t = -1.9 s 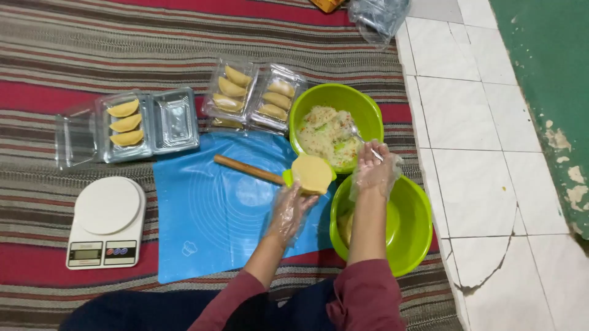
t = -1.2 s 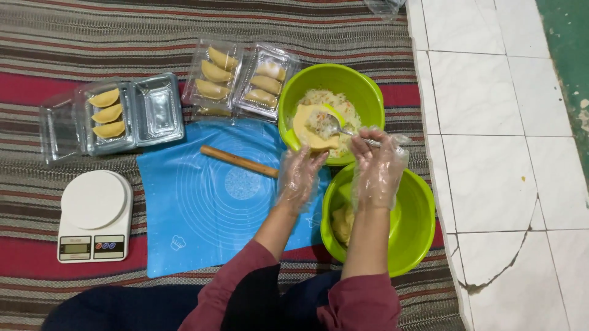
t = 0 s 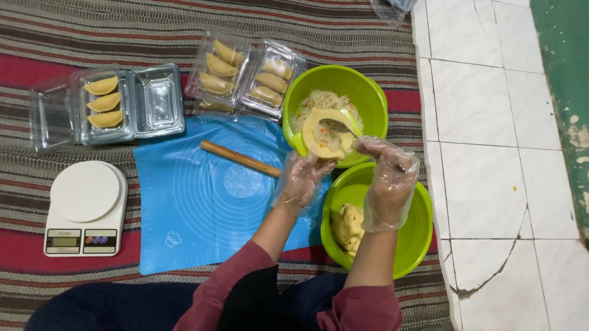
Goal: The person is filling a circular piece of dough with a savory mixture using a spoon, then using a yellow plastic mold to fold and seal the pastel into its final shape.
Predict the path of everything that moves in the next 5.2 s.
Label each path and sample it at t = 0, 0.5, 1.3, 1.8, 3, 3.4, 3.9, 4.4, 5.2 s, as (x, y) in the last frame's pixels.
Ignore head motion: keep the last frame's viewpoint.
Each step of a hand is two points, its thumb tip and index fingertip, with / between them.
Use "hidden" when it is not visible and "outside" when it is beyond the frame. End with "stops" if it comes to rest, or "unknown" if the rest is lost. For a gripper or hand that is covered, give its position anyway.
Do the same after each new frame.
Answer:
metal spoon: (355, 137) (363, 134) (364, 144) (361, 149) (376, 138) (370, 143) (376, 141) (362, 147) (367, 147)
yellow plastic pastel mold: (326, 134) (328, 137) (329, 144) (324, 143) (325, 146) (325, 146) (322, 146) (323, 146) (318, 145)
pastel dough wrapper: (329, 133) (331, 137) (331, 145) (327, 144) (327, 146) (327, 146) (325, 146) (326, 146) (321, 144)
left hand: (314, 152)/(314, 133) (319, 158)/(318, 136) (318, 164)/(322, 144) (313, 162)/(317, 145) (318, 164)/(320, 144) (316, 166)/(319, 144) (316, 169)/(316, 145) (322, 170)/(322, 143) (310, 170)/(311, 145)
right hand: (385, 152)/(370, 145) (396, 154)/(376, 148) (400, 161)/(380, 160) (401, 162)/(379, 162) (431, 163)/(406, 154) (423, 163)/(399, 154) (435, 164)/(409, 153) (424, 162)/(388, 153) (428, 167)/(395, 150)

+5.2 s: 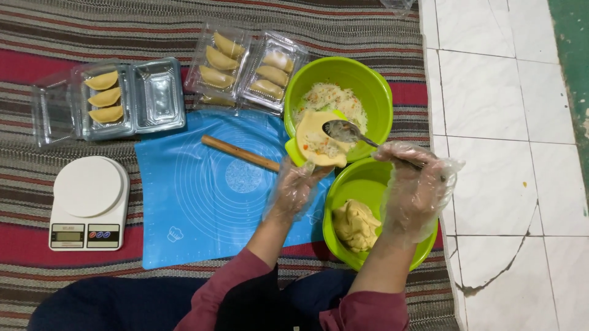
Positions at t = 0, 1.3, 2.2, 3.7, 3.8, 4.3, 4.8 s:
metal spoon: (368, 142) (404, 139) (337, 140) (324, 149) stops
yellow plastic pastel mold: (319, 140) (312, 138) (219, 253) outside outside outside outside
pastel dough wrapper: (323, 139) (313, 138) (221, 253) outside outside outside outside
left hand: (312, 165)/(313, 140) (297, 165)/(302, 136) (200, 294)/(215, 238) outside outside outside outside
right hand: (433, 162)/(399, 144) (466, 159)/(435, 147) (330, 136)/(344, 132) outside outside outside outside

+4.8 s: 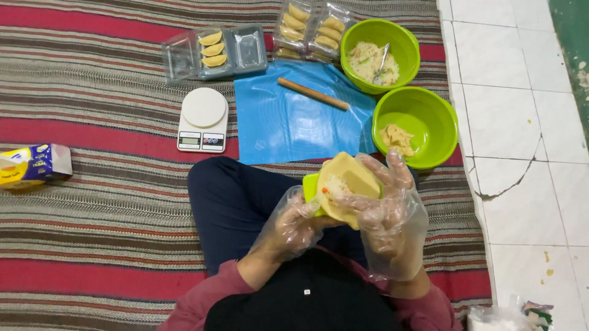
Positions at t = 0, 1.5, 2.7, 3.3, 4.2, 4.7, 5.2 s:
yellow plastic pastel mold: (343, 190) (326, 191) (301, 144) (312, 78) (322, 100) (321, 101) (314, 101)
pastel dough wrapper: (348, 190) (327, 190) (304, 141) (309, 76) (321, 102) (320, 103) (312, 99)
left hand: (340, 218)/(346, 191) (321, 195)/(338, 184) (309, 163)/(281, 128) (326, 96)/(311, 71) (326, 110)/(323, 95) (326, 109)/(322, 95) (324, 110)/(318, 101)
right hand: (350, 195)/(337, 196) (353, 188)/(349, 171) (298, 179)/(320, 140) (318, 93)/(329, 61) (351, 69)/(334, 92) (348, 70)/(333, 93) (349, 70)/(318, 86)

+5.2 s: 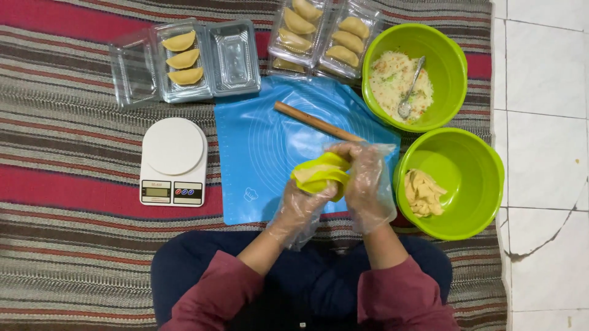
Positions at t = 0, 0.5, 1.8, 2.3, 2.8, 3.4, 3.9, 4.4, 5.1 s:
yellow plastic pastel mold: (321, 176) (296, 162) (328, 191) (332, 194) (336, 196) (335, 198) (332, 196) (331, 194) (328, 191)
pastel dough wrapper: (318, 173) (302, 165) (326, 194) (331, 198) (335, 200) (335, 202) (331, 200) (330, 198) (327, 195)
left hand: (335, 190)/(327, 169) (285, 160)/(299, 150) (339, 205)/(331, 183) (336, 204)/(334, 185) (340, 210)/(337, 176) (343, 212)/(331, 177) (341, 201)/(332, 172) (342, 199)/(335, 174) (336, 195)/(333, 177)
right hand: (378, 146)/(328, 152) (323, 167)/(329, 169) (374, 163)/(350, 178) (375, 164)/(351, 178) (386, 163)/(352, 176) (380, 163)/(347, 182) (361, 158)/(345, 181) (362, 156)/(346, 181) (368, 157)/(348, 178)

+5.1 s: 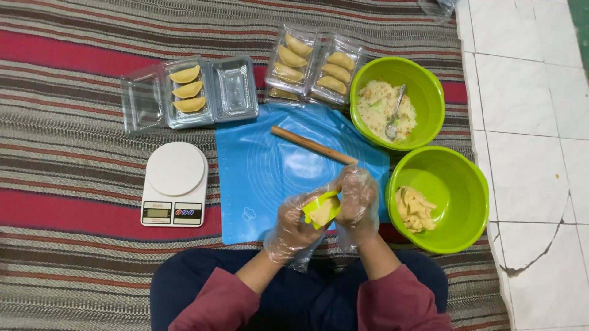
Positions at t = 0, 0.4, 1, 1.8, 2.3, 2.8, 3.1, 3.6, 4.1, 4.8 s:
yellow plastic pastel mold: (321, 209) (313, 195) (307, 188) (314, 195) (293, 188) (290, 191) (293, 190) (278, 177) (288, 175) (317, 202)
pastel dough wrapper: (320, 212) (313, 199) hidden hidden hidden hidden hidden hidden hidden hidden
strip of excess dough: hidden hidden (306, 194) (335, 178) (338, 173) (315, 192) (321, 197) (379, 189) hidden hidden
left hand: (329, 212)/(325, 196) (322, 202)/(315, 185) (321, 203)/(305, 178) (322, 206)/(308, 184) (315, 205)/(306, 181) (292, 199)/(303, 179) (291, 195)/(301, 181) (271, 179)/(282, 162) (295, 178)/(291, 167) (336, 220)/(319, 193)
right hand: (356, 176)/(339, 196) (337, 162)/(323, 171) (298, 218)/(303, 201) (344, 166)/(347, 170) (357, 157)/(351, 156) (313, 197)/(318, 185) (323, 196)/(328, 199) (388, 187)/(390, 187) (430, 207)/(436, 197) (341, 182)/(330, 175)

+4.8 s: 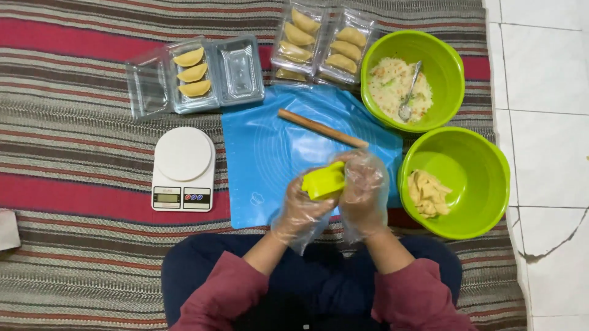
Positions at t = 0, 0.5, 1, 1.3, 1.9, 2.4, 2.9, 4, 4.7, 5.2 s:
yellow plastic pastel mold: (324, 181) (329, 186) (323, 167) (314, 161) (310, 165) (314, 169) (322, 168) (321, 164) (320, 167) (314, 164)
pastel dough wrapper: hidden hidden hidden hidden hidden (324, 166) (333, 164) (334, 157) (342, 151) (349, 150)
left hand: (344, 200)/(327, 173) (340, 197)/(331, 177) (332, 178)/(315, 143) (290, 149)/(299, 138) (303, 165)/(299, 139) (300, 167)/(307, 138) (292, 171)/(309, 138) (322, 183)/(316, 136) (319, 182)/(305, 144) (316, 179)/(300, 142)
right hand: (349, 159)/(338, 153) (347, 162)/(341, 172) (342, 152)/(328, 152) (318, 165)/(325, 157) (309, 180)/(321, 158) (317, 177)/(328, 157) (352, 153)/(356, 142) (327, 160)/(342, 140) (338, 149)/(340, 138) (355, 136)/(350, 131)

